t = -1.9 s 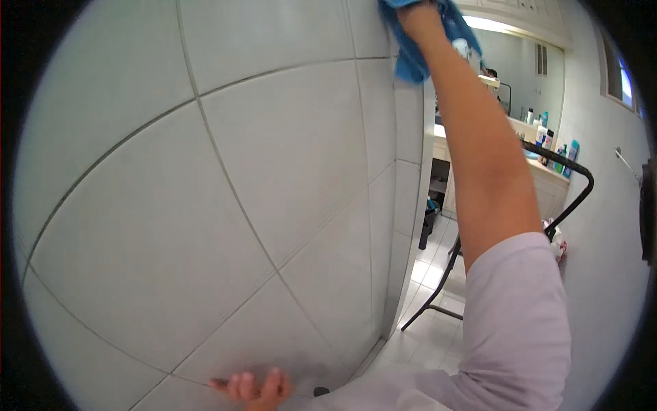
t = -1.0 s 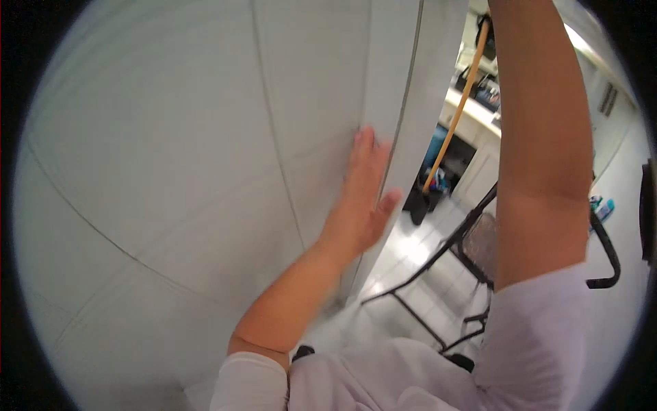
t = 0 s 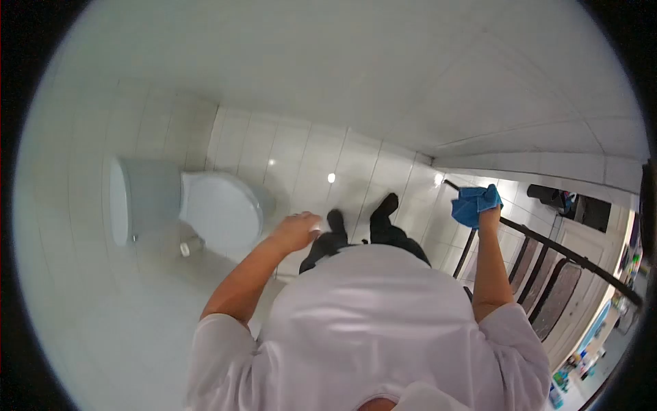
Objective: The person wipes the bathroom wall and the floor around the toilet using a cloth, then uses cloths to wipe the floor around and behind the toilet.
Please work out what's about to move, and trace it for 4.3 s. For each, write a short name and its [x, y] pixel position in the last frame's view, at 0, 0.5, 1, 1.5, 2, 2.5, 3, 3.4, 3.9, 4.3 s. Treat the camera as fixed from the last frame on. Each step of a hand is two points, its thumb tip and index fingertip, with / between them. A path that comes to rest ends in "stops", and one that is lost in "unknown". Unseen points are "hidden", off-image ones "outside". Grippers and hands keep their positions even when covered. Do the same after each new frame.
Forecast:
blue cleaning cloth: [474, 204] [427, 210] [430, 154] [356, 161] [302, 322] [381, 320] [412, 317] [392, 322] [375, 304] [371, 295]
left hand: [318, 232]/[320, 218] [266, 280]/[262, 272] [375, 363]/[377, 358] [378, 339]/[372, 338] [301, 325]/[299, 316] [372, 331]/[373, 326] [399, 319]/[403, 317] [381, 326]/[382, 325] [370, 304]/[371, 311] [371, 297]/[367, 304]
right hand: [483, 193]/[489, 187] [421, 205]/[431, 188] [414, 151]/[419, 138] [353, 161]/[340, 147] [313, 324]/[295, 323] [280, 238]/[274, 241] [165, 292]/[157, 290] [175, 289]/[165, 284] [192, 272]/[185, 272] [258, 228]/[242, 239]

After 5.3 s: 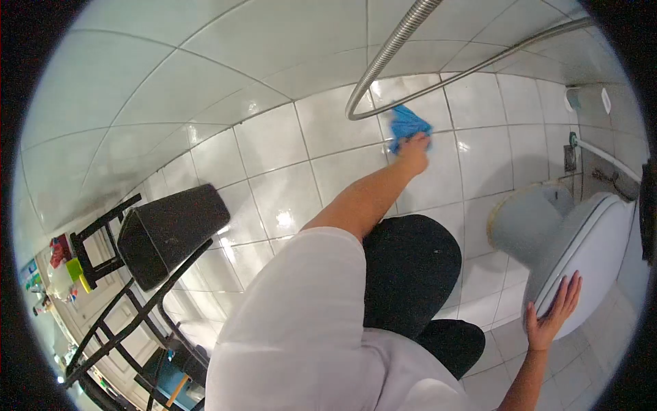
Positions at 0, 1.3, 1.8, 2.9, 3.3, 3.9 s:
blue cleaning cloth: [409, 126] [498, 144] [386, 147] [506, 176] [485, 169] [326, 144]
left hand: [418, 153]/[424, 133] [506, 147]/[507, 140] [378, 143]/[369, 124] [510, 161]/[520, 162] [470, 157]/[485, 158] [331, 138]/[306, 135]
right hand: [535, 296]/[567, 272] [534, 301]/[564, 275] [534, 300]/[563, 275] [544, 311]/[573, 283] [546, 314]/[577, 282] [540, 312]/[573, 285]

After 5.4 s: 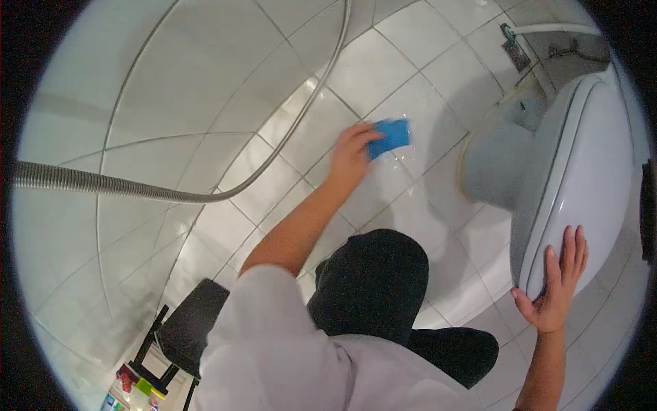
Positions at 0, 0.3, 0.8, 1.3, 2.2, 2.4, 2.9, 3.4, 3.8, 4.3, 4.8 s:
blue cleaning cloth: [388, 137] [284, 195] [480, 97] [521, 329] outside outside [322, 379] [332, 360] [401, 333] [354, 367] [371, 378]
left hand: [364, 142]/[376, 133] [288, 206]/[272, 188] [470, 87]/[457, 83] [554, 325]/[525, 296] [565, 393]/[586, 372] [546, 370]/[570, 354] [534, 307]/[570, 323] [545, 296]/[564, 319] [534, 306]/[550, 329] [383, 342]/[394, 345] [437, 327]/[453, 328]
right hand: [519, 283]/[549, 241] [523, 281]/[550, 242] [525, 287]/[553, 248] [540, 351]/[587, 312] outside outside [327, 378]/[325, 384] [336, 353]/[333, 360] [391, 339]/[403, 341] [356, 357]/[357, 363] [364, 371]/[370, 376]

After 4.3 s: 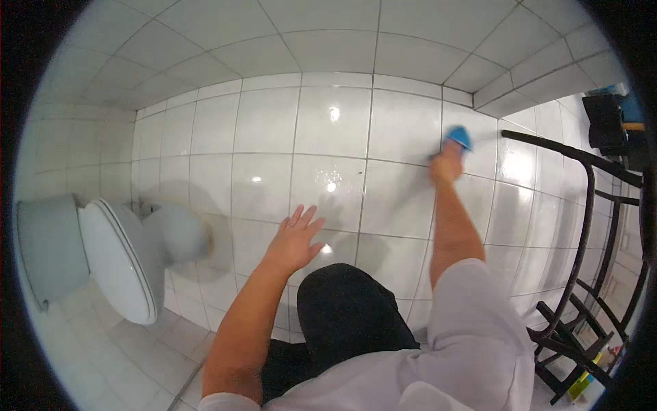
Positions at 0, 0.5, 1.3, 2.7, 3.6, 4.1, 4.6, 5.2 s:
blue cleaning cloth: [457, 141] [458, 101] [275, 150] [208, 204] [274, 189] [313, 181] [267, 220] [227, 257]
left hand: [317, 244]/[320, 218] [247, 236]/[237, 212] [150, 266]/[137, 236] [138, 258]/[128, 235] [133, 258]/[124, 238] [131, 259]/[124, 242] [132, 259]/[128, 244] [137, 254]/[132, 240]
right hand: [440, 153]/[449, 140] [453, 121]/[456, 104] [287, 143]/[279, 133] [221, 197]/[208, 187] [194, 276]/[191, 266] [317, 187]/[297, 162] [240, 274]/[230, 265] [277, 321]/[270, 325]

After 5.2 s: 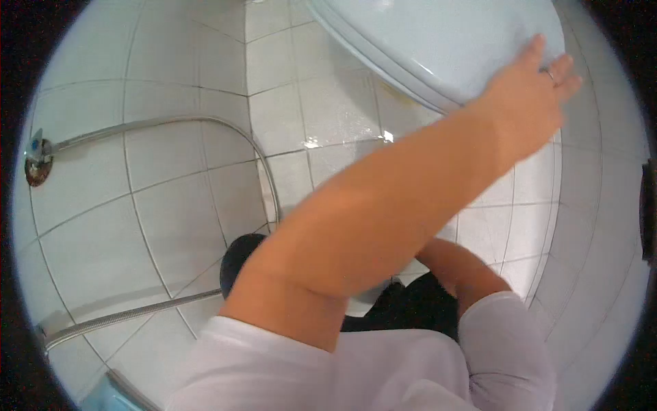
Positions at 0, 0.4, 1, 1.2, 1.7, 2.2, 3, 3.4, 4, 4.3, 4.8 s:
blue cleaning cloth: [412, 136] [369, 100] [310, 171] [332, 91] [524, 207] [490, 186] [337, 121] [373, 149] [345, 42] [313, 46] [342, 117]
left hand: [543, 116]/[554, 111] [549, 118]/[549, 109] [552, 120]/[558, 105] [559, 124]/[568, 108] [569, 125]/[571, 115] [565, 117]/[572, 110] [327, 97]/[350, 101] [369, 146]/[375, 127] [341, 45]/[350, 38] [307, 62]/[314, 45] [335, 124]/[342, 117]
right hand: [366, 235]/[351, 224] [351, 120]/[346, 107] [324, 175]/[320, 174] [342, 104]/[333, 94] [525, 211]/[530, 193] [422, 120]/[428, 111] [346, 123]/[331, 88] [387, 40]/outside [384, 36]/[328, 1] [376, 31]/outside [384, 41]/[330, 9]

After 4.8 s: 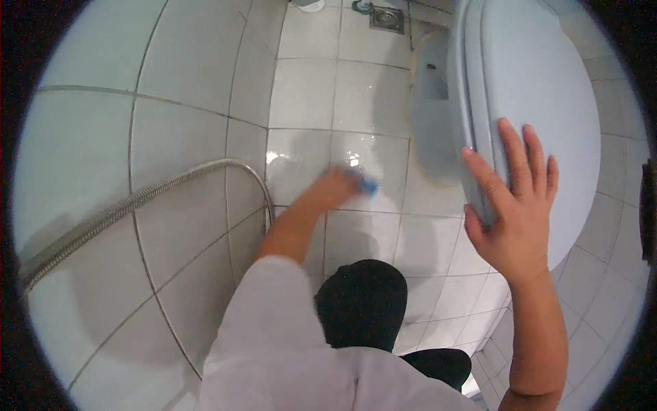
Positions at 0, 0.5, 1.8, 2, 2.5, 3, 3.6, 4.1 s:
blue cleaning cloth: [363, 185] [343, 175] [300, 101] [346, 30] [399, 204] [422, 129] [403, 62] [415, 268]
left hand: [355, 191]/[363, 184] [338, 194]/[354, 182] [305, 111]/[291, 96] [340, 51]/[342, 33] [386, 205]/[398, 206] [413, 146]/[430, 135] [406, 79]/[407, 66] [403, 266]/[412, 272]
right hand: [492, 209]/[472, 154] [502, 213]/[488, 160] [517, 203]/[498, 143] [516, 199]/[496, 138] [511, 194]/[490, 135] [510, 196]/[489, 135] [515, 193]/[487, 136] [506, 197]/[496, 141]

